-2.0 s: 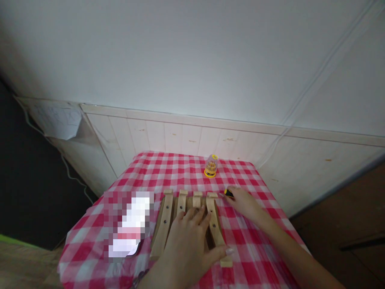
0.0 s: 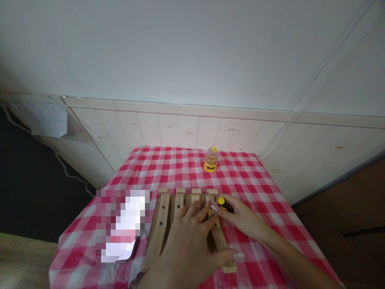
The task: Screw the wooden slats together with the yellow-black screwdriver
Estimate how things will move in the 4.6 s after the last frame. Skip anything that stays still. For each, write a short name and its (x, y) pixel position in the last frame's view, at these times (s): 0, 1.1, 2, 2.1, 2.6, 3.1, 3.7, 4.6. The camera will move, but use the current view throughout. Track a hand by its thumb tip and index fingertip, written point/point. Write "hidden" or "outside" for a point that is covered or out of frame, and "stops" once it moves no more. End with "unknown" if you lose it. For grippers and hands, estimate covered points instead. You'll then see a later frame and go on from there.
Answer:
yellow-black screwdriver: (226, 205) (242, 192) (225, 190) (225, 188) (225, 186) (221, 189) (220, 190) (218, 197)
left hand: (241, 249)/(220, 215) (238, 242)/(218, 210) (235, 238)/(219, 212) (235, 239)/(219, 211) (233, 238)/(219, 210) (233, 239)/(220, 215) (238, 240)/(222, 218) (241, 244)/(223, 215)
right hand: (210, 203)/(215, 209) (243, 188)/(234, 198) (233, 177)/(222, 194) (233, 175)/(220, 192) (234, 174)/(220, 188) (222, 188)/(217, 186) (224, 188)/(220, 182) (224, 196)/(219, 191)

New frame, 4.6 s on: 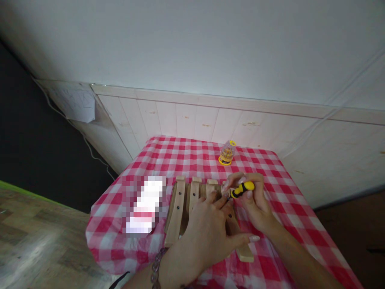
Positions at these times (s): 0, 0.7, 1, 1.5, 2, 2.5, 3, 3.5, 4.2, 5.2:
right hand: (247, 190)/(240, 185) (251, 181)/(240, 179) (246, 188)/(240, 182) (251, 180)/(237, 180) (254, 181)/(234, 177) (245, 189)/(245, 182) (256, 183)/(242, 182) (249, 189)/(239, 190) (259, 178)/(240, 181) (251, 190)/(241, 184)

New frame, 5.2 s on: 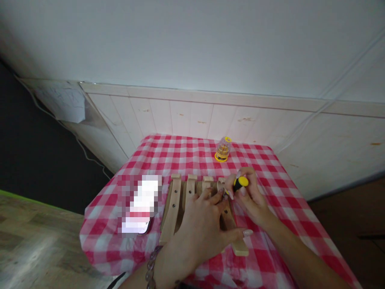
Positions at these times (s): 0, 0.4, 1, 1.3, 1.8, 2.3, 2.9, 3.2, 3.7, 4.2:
yellow-black screwdriver: (239, 184) (235, 185) (235, 188) (240, 186) (239, 186) (240, 189) (234, 191) (240, 189) (244, 186) (236, 188)
right hand: (245, 184)/(234, 179) (243, 183)/(236, 179) (247, 186)/(234, 187) (249, 184)/(236, 180) (242, 188)/(241, 180) (242, 188)/(240, 189) (245, 190)/(235, 188) (251, 191)/(233, 179) (238, 188)/(244, 186) (245, 185)/(236, 185)

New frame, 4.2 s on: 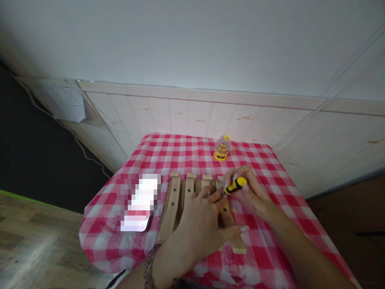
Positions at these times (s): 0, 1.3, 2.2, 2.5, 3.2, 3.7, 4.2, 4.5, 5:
right hand: (243, 183)/(235, 183) (242, 184)/(235, 182) (240, 184)/(244, 182) (254, 176)/(232, 181) (248, 185)/(239, 181) (241, 187)/(231, 185) (254, 178)/(229, 173) (241, 185)/(227, 181) (254, 179)/(235, 176)

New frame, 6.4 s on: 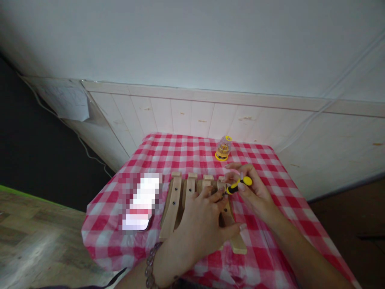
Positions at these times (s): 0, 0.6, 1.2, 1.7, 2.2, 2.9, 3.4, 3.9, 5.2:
left hand: (245, 226)/(231, 208) (245, 226)/(230, 208) (242, 223)/(230, 210) (243, 224)/(230, 208) (245, 225)/(231, 208) (243, 225)/(231, 209) (241, 224)/(231, 208) (237, 220)/(228, 186) (237, 223)/(225, 180)
right hand: (239, 182)/(240, 179) (242, 178)/(229, 176) (248, 180)/(236, 181) (243, 180)/(230, 180) (248, 177)/(236, 175) (240, 187)/(231, 183) (238, 180)/(237, 178) (238, 180)/(238, 177) (240, 183)/(230, 181)

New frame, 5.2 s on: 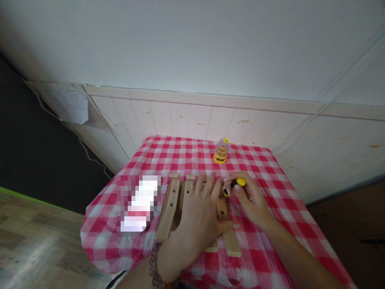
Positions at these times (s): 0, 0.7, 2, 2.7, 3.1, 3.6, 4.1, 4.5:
right hand: (236, 185)/(226, 183) (235, 186)/(231, 182) (244, 179)/(232, 176) (233, 190)/(231, 183) (233, 181)/(237, 179) (238, 186)/(221, 185) (233, 187)/(222, 183) (236, 189)/(219, 181)

